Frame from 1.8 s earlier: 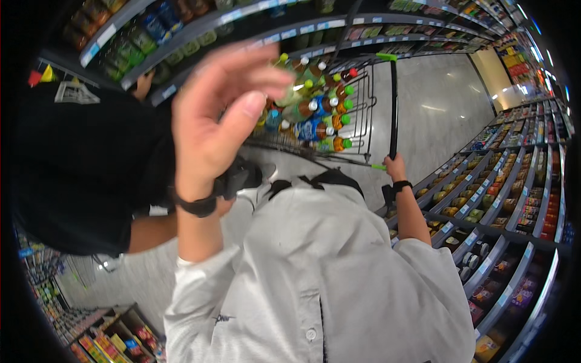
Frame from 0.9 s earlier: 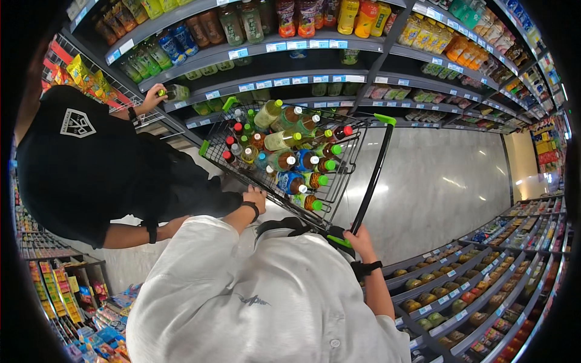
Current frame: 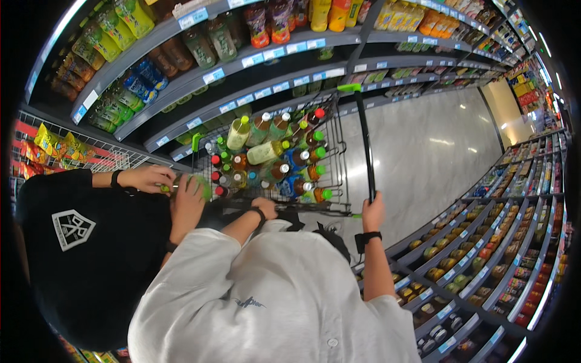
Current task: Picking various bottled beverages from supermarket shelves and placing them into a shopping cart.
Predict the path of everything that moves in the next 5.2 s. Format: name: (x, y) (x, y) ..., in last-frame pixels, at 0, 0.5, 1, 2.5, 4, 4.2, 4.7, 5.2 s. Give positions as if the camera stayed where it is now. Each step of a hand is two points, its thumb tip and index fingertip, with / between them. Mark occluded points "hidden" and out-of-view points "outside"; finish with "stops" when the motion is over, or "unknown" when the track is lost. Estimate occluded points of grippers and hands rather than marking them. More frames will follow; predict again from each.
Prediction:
black wire shopping cart with green corners: (277, 159) (274, 158) (273, 156) (265, 156) (268, 163) (260, 163) (262, 160) (256, 157)
green tea bottle with bright green label: (194, 187) (194, 187) (194, 187) (194, 187) (194, 187) (194, 187) (194, 157) (190, 165)
left hand: (275, 213)/(270, 205) (275, 209)/(270, 205) (274, 208)/(265, 202) (270, 211)/(270, 198) (255, 210)/(256, 208) (228, 222)/(227, 220) (207, 233)/(208, 230) (200, 234)/(202, 234)
right hand: (367, 195)/(374, 191) (368, 190)/(373, 187) (349, 183)/(352, 178) (355, 166)/(354, 164) (356, 164)/(366, 160) (259, 142)/(262, 128) (236, 148)/(242, 134) (208, 170)/(210, 159)

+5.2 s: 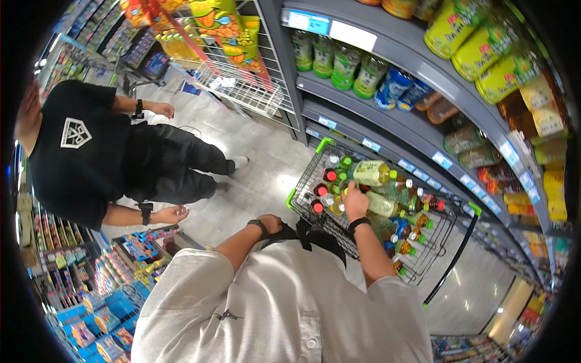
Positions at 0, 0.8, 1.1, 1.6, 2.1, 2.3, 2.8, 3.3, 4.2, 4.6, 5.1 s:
green tea bottle with bright green label: (350, 193) (331, 197) (330, 168) (326, 129) (318, 98) (316, 99) stops
pale green plum tea bottle with lime cap: (372, 173) (372, 173) (372, 173) (372, 173) (372, 173) (372, 173) (372, 173) (371, 174) (370, 186) (362, 154) (345, 103)
left hand: (281, 226)/(280, 223) (313, 177)/(326, 183) (308, 156)/(318, 154) (309, 132)/(302, 122) (325, 122)/(317, 101) (326, 122)/(320, 102) (318, 154)/(321, 149) (360, 169)/(365, 158) (354, 181)/(360, 171) (344, 164)/(348, 148) (334, 120)/(333, 104)
right hand: (342, 190)/(353, 184) (336, 197)/(342, 187) (328, 171)/(342, 145) (335, 130)/(343, 126) (324, 100)/(330, 90) (323, 95)/(327, 88) (320, 113)/(329, 103) (364, 181)/(373, 185) (358, 191)/(368, 188) (361, 165)/(376, 150) (350, 113)/(359, 100)

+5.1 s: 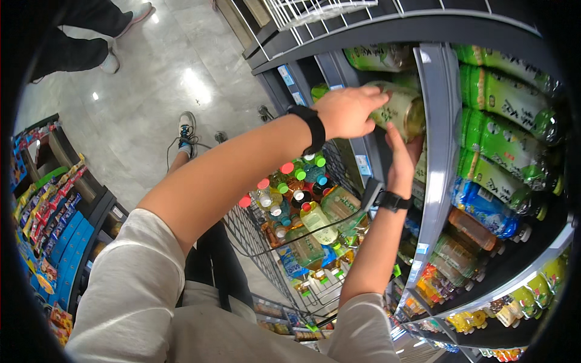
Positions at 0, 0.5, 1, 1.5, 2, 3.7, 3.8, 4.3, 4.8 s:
pale green plum tea bottle with lime cap: (398, 109) (397, 124) (391, 129) stops
pale green plum tea bottle with lime cap: (319, 223) (319, 223) (319, 223) (315, 223) (328, 239) (397, 160) (389, 158) (399, 160) (399, 160)
left hand: (369, 118)/(383, 94) (373, 136)/(382, 113) (312, 208)/(319, 198) (308, 217)/(310, 195) (303, 238)/(323, 209) (364, 184)/(388, 155) (357, 186)/(378, 160) (259, 142)/(270, 134) (349, 208)/(365, 193)
right hand: (387, 121)/(403, 113) (388, 136)/(397, 125) (318, 237)/(316, 232) (325, 237)/(332, 232) (341, 252)/(347, 248) (383, 161)/(388, 154) (381, 159)/(382, 153) (304, 245)/(310, 241) (316, 230)/(320, 227)

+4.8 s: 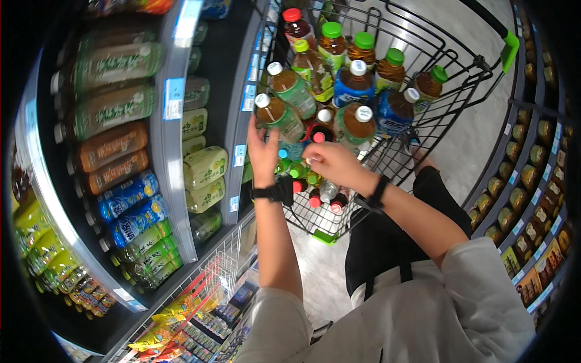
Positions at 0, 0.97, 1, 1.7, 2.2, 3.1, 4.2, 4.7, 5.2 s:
jasmine tea bottle with white cap: (280, 119) (282, 147) (283, 150) (285, 160) (217, 121) (213, 96) stops
jasmine tea bottle with white cap: (355, 125) (355, 125) (355, 125) (355, 125) (357, 131) (360, 139) (344, 155) (257, 70) (261, 66)
left hand: (275, 125)/(254, 113) (270, 161)/(261, 150) (271, 166)/(262, 156) (296, 186)/(265, 163) (237, 129)/(201, 129) (247, 134)/(227, 128) (335, 166)/(351, 159) (230, 104)/(249, 90) (276, 104)/(259, 80)
right hand: (311, 161)/(309, 153) (296, 148)/(298, 134) (297, 149)/(300, 135) (285, 141)/(302, 129) (225, 92)/(241, 89) (373, 158)/(370, 136) (367, 155)/(336, 150) (268, 90)/(257, 46) (282, 62)/(277, 57)

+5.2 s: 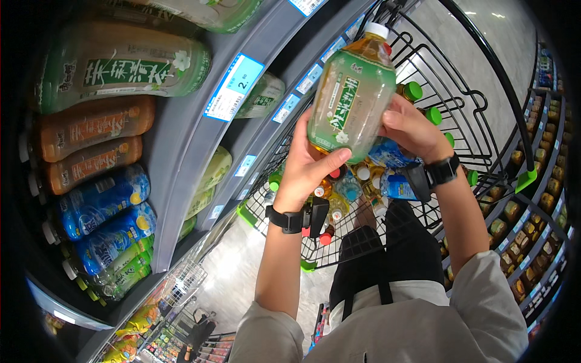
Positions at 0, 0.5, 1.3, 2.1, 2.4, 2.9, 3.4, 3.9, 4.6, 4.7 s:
black wire shopping cart with green corners: (372, 152) (372, 152) (372, 152) (375, 148) (382, 149) (388, 149) (414, 118) (437, 98) (430, 99) (430, 99)
jasmine tea bottle with white cap: (352, 98) (327, 46) (294, 41) (287, 45) stops
blue-label iced tea bottle: (389, 152) (389, 152) (389, 152) (389, 152) (389, 152) (389, 152) (389, 152) (389, 152) (453, 94) (454, 98)
blue-label iced tea bottle: (400, 186) (400, 186) (400, 186) (400, 186) (400, 186) (400, 186) (400, 186) (400, 186) (452, 132) (453, 132)
left hand: (351, 150)/(324, 102) (319, 95)/(282, 62) (325, 114)/(295, 82) (317, 156)/(308, 134) (325, 150)/(318, 133) (322, 147)/(302, 132) (361, 119)/(342, 98) (395, 93)/(376, 69) (452, 107)/(448, 74) (453, 111)/(448, 79)
right hand: (388, 115)/(357, 89) (316, 70)/(333, 28) (285, 49)/(285, 13) (477, 120)/(480, 99) (511, 127)/(518, 117) (511, 128)/(514, 118) (522, 91)/(523, 85) (527, 64)/(528, 61) (458, 122)/(455, 108) (459, 123)/(457, 108)

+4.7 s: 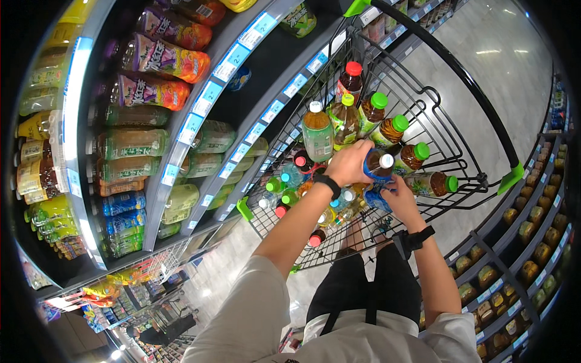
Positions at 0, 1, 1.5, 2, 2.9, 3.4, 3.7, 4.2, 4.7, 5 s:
blue-label iced tea bottle: (378, 165) (244, 95) (249, 87) (241, 86) (241, 86) (241, 86) (241, 86) (241, 86) hidden hidden
blue-label iced tea bottle: (379, 197) (339, 188) (373, 195) (378, 197) (370, 199) (343, 203) (313, 244) (247, 147) (260, 80) (273, 64)
left hand: (372, 178)/(371, 147) (256, 90)/(238, 88) (250, 80)/(228, 76) (339, 193)/(338, 178) (355, 207)/(359, 194) (341, 190)/(347, 192) (307, 224)/(326, 211) (255, 166)/(243, 141) (285, 96)/(246, 75) (283, 81)/(256, 72)
right hand: (382, 190)/(390, 173) (262, 92)/(259, 72) (389, 210)/(391, 198) (400, 202)/(400, 191) (373, 205)/(377, 197) (336, 220)/(330, 211) (308, 229)/(304, 219) (257, 152)/(260, 122) (284, 80)/(279, 55) (292, 72)/(289, 45)

